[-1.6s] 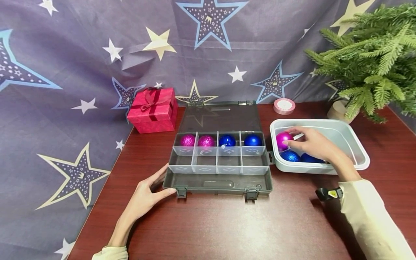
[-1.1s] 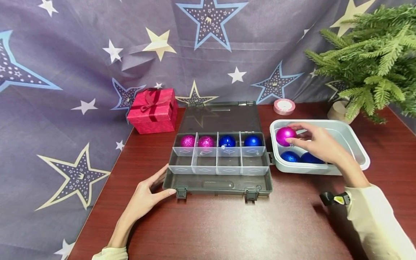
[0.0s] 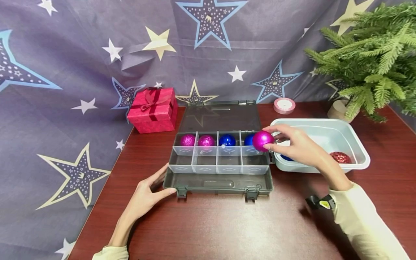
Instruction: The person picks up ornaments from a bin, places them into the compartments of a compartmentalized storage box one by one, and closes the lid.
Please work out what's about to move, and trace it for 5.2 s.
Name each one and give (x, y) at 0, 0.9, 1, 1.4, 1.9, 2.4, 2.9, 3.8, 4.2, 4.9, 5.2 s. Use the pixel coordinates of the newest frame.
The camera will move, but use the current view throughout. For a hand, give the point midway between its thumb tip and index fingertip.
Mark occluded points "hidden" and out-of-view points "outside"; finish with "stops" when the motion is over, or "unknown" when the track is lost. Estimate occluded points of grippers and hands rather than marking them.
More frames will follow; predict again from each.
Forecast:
smooth magenta ball ornament: (263, 141) (254, 158) stops
blue glitter ball ornament: (287, 157) (287, 157) (287, 157) (287, 157) (287, 157) (287, 157) (287, 157) (288, 153) (288, 144) (284, 137) (276, 135)
right hand: (259, 139) (251, 143) (251, 143) (259, 138) (278, 138) (286, 143) (286, 151) (283, 150) (286, 141) (282, 133) (273, 131)

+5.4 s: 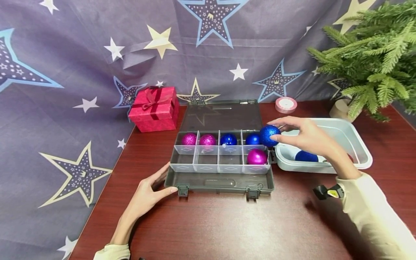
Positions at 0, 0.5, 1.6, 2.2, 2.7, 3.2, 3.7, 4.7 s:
blue glitter ball ornament: (270, 136) (249, 140) (233, 158) stops
right hand: (266, 131) (245, 136) (232, 143) (259, 137) (291, 141) (304, 149) (302, 153) (298, 149)

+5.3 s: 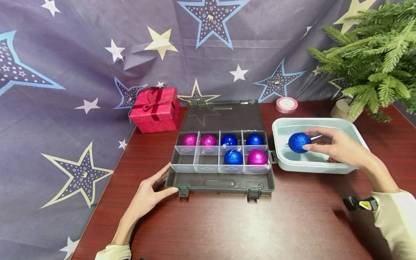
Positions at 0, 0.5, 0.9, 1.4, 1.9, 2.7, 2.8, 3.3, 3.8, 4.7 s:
blue glitter ball ornament: (300, 142) (292, 138) (282, 136) (263, 137) (242, 141) (217, 146) (214, 147) (208, 158) stops
right hand: (298, 141) (292, 137) (283, 134) (262, 134) (240, 138) (214, 143) (212, 144) (211, 147) (229, 141) (299, 137)

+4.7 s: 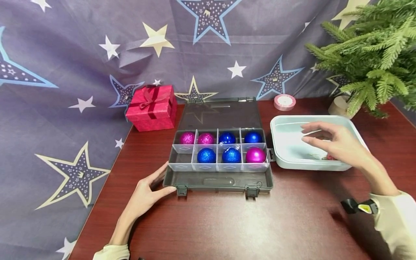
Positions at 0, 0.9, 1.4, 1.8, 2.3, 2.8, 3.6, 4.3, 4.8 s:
red and gold ball ornament: (332, 157) (332, 157) (336, 155) (327, 155) (319, 152) (308, 141) (296, 134) (271, 132) (250, 133)
right hand: (297, 135) (331, 142) (332, 148) (322, 152) (315, 150) (307, 139) (294, 133) (269, 130) (248, 131)

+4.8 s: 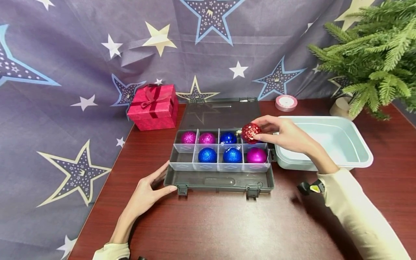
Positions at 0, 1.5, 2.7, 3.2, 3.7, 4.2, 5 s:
red and gold ball ornament: (252, 133) (199, 143) (184, 148) (185, 156) stops
left hand: (169, 174) (170, 174) (170, 173) (169, 173) (169, 173) (169, 172) (164, 133)
right hand: (249, 131) (196, 140) (180, 145) (183, 145) (195, 137) (232, 111) (254, 97)

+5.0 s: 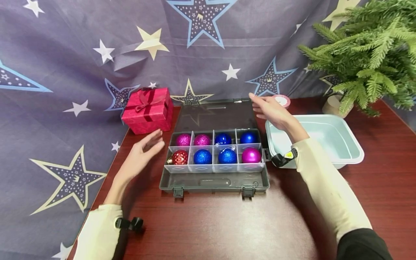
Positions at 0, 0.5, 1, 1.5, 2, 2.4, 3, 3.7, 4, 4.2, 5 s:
translucent gray storage box lid: (216, 115) (216, 115) (216, 115) (216, 115) (216, 115) (216, 114) (216, 109) (214, 103) (213, 101) (213, 100) (211, 125)
left hand: (158, 137) (162, 111) (167, 111) stops
right hand: (247, 98) (248, 93) (247, 94) (241, 101) (242, 101) (241, 101) (243, 97) (247, 91) (250, 90) (252, 91) (260, 119)

